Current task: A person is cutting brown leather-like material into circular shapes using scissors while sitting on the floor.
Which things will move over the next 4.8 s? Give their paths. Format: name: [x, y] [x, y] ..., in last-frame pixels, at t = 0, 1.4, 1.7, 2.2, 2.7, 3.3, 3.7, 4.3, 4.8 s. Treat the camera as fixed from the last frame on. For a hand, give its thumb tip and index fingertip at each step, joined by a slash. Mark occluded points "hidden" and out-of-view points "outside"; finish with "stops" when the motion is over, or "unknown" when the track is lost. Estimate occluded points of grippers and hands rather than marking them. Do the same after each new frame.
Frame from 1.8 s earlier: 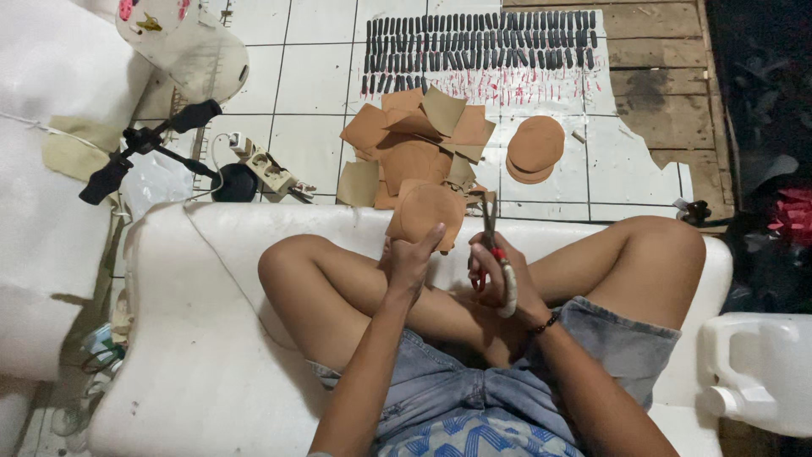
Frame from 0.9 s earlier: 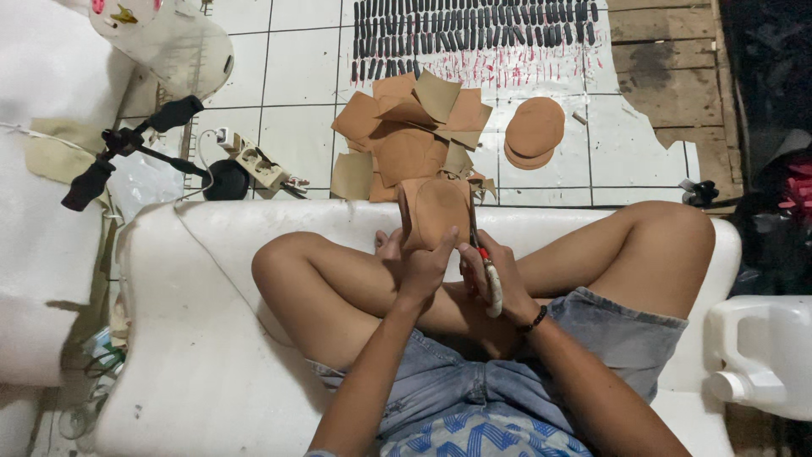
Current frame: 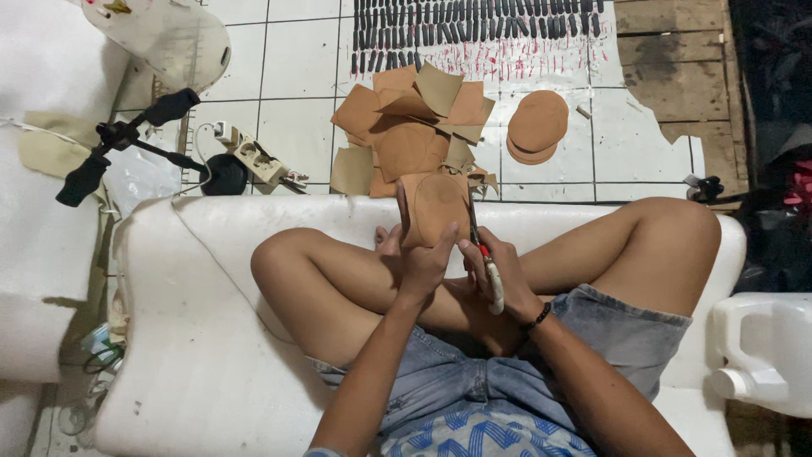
red and white handled scissors: [481, 246] [477, 245] [477, 243] [468, 251] [470, 251] [463, 251] [461, 250] [461, 244] [470, 238]
brown leather piece: [435, 208] [420, 206] [420, 198] [414, 194] [415, 185] [399, 179] [408, 184] [412, 187] [422, 190]
left hand: [462, 223]/[449, 218] [435, 209]/[400, 187] [417, 220]/[392, 177] [452, 216]/[438, 224] [450, 213]/[437, 223] [413, 185]/[411, 187] [425, 194]/[412, 204] [421, 201]/[425, 212] [428, 205]/[429, 218]
right hand: [462, 241]/[466, 259] [464, 241]/[462, 245] [464, 239]/[463, 245] [454, 247]/[455, 247] [454, 246]/[453, 249] [446, 250]/[443, 257] [462, 246]/[440, 263] [458, 240]/[439, 262] [468, 234]/[446, 243]

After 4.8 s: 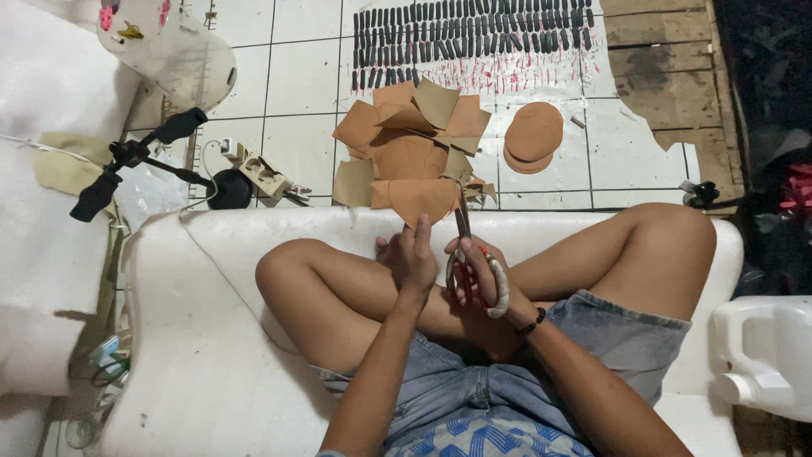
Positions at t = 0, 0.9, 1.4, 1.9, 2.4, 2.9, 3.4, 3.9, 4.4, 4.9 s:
red and white handled scissors: [467, 246] [523, 216] [505, 218] [498, 231] [481, 252] [485, 254] [484, 255] [487, 249] [474, 254] [476, 250]
brown leather piece: [420, 201] [470, 234] [468, 246] [433, 226] [426, 228] [432, 234] [426, 234] [440, 218] [422, 215] [426, 215]
left hand: [426, 215]/[427, 228] [451, 222]/[462, 222] [474, 244]/[470, 233] [434, 223]/[428, 225] [425, 223]/[416, 221] [436, 234]/[427, 231] [431, 234]/[421, 230] [425, 230]/[424, 206] [424, 210]/[411, 213] [430, 218]/[433, 229]
right hand: [465, 242]/[444, 252] [494, 220]/[499, 197] [480, 246]/[477, 207] [480, 233]/[473, 225] [465, 256]/[464, 264] [468, 253]/[469, 257] [470, 254]/[468, 254] [468, 241]/[470, 247] [458, 248]/[460, 247] [462, 247]/[458, 250]

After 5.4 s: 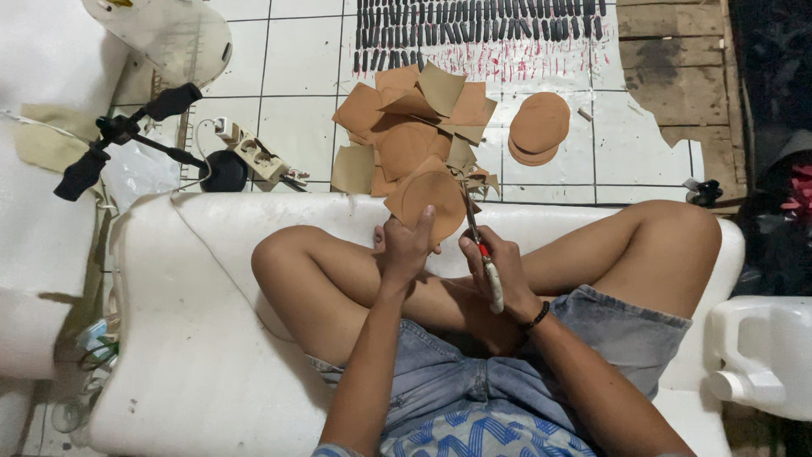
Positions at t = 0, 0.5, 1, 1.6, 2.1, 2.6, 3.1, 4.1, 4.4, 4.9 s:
red and white handled scissors: [480, 245] [479, 247] [482, 246] [480, 248] [478, 250] [491, 232] [503, 227] [480, 239] stops
brown leather piece: [428, 203] [424, 204] [430, 208] [425, 207] [418, 207] [442, 226] [458, 211] [437, 201] stops
left hand: [433, 202]/[432, 235] [430, 207]/[428, 233] [433, 210]/[432, 234] [430, 210]/[426, 222] [420, 212]/[419, 216] [449, 233]/[442, 232] [487, 248]/[476, 221] [445, 210]/[444, 247] stops
right hand: [464, 238]/[463, 245] [464, 242]/[463, 246] [467, 240]/[464, 244] [466, 241]/[466, 245] [465, 246]/[466, 249] [472, 231]/[469, 239] [487, 220]/[489, 235] [466, 237]/[457, 240] [464, 238]/[461, 250] [463, 237]/[459, 247]

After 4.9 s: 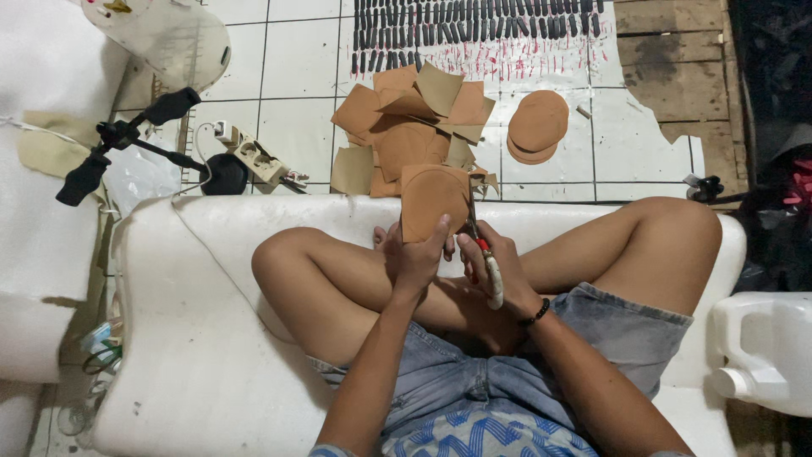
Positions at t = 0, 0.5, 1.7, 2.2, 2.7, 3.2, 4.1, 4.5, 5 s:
brown leather piece: [435, 202] [435, 202] [424, 201] [419, 197] [408, 196] [426, 203] [422, 199] [419, 197] [427, 202]
left hand: [445, 210]/[448, 248] [447, 214]/[448, 247] [435, 210]/[439, 252] [426, 206]/[431, 230] [418, 205]/[424, 231] [445, 221]/[425, 233] [431, 218]/[429, 229] [452, 223]/[445, 215] [446, 219]/[425, 220]

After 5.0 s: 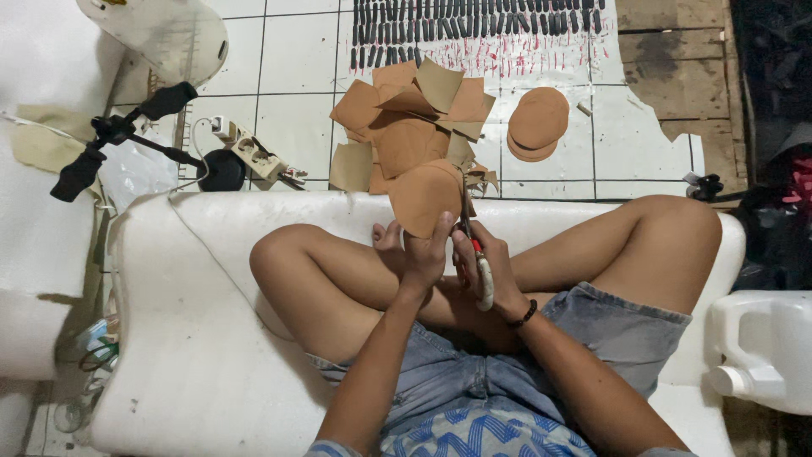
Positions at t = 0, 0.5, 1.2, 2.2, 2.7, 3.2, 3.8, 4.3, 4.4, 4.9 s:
left hand: [446, 215]/[424, 217] [443, 213]/[425, 224] [428, 208]/[433, 233] [438, 215]/[431, 236] [427, 211]/[429, 233] [439, 203]/[433, 233] [450, 216]/[439, 209] [441, 213]/[431, 223] stops

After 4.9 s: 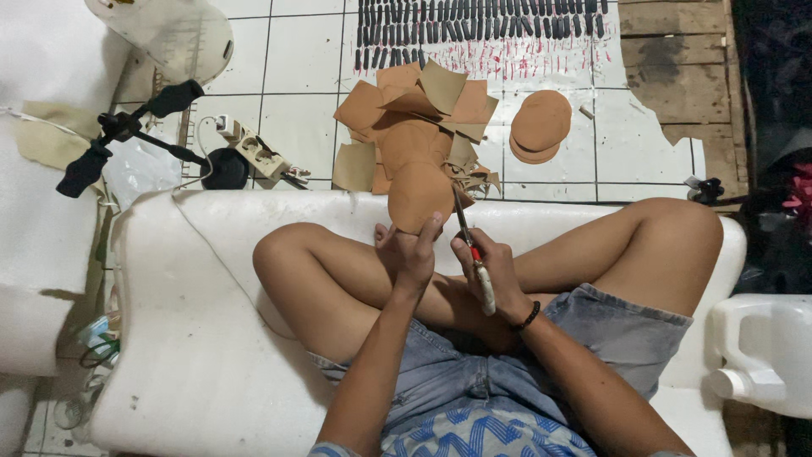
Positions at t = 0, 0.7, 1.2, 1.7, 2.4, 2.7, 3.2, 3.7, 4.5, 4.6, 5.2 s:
left hand: [440, 211]/[435, 223] [446, 210]/[430, 233] [450, 217]/[432, 220] [442, 211]/[436, 213] [444, 207]/[428, 242] [446, 207]/[428, 223] [450, 217]/[433, 196] [451, 215]/[425, 209] [445, 206]/[430, 216] [440, 205]/[429, 211] [440, 202]/[429, 220]

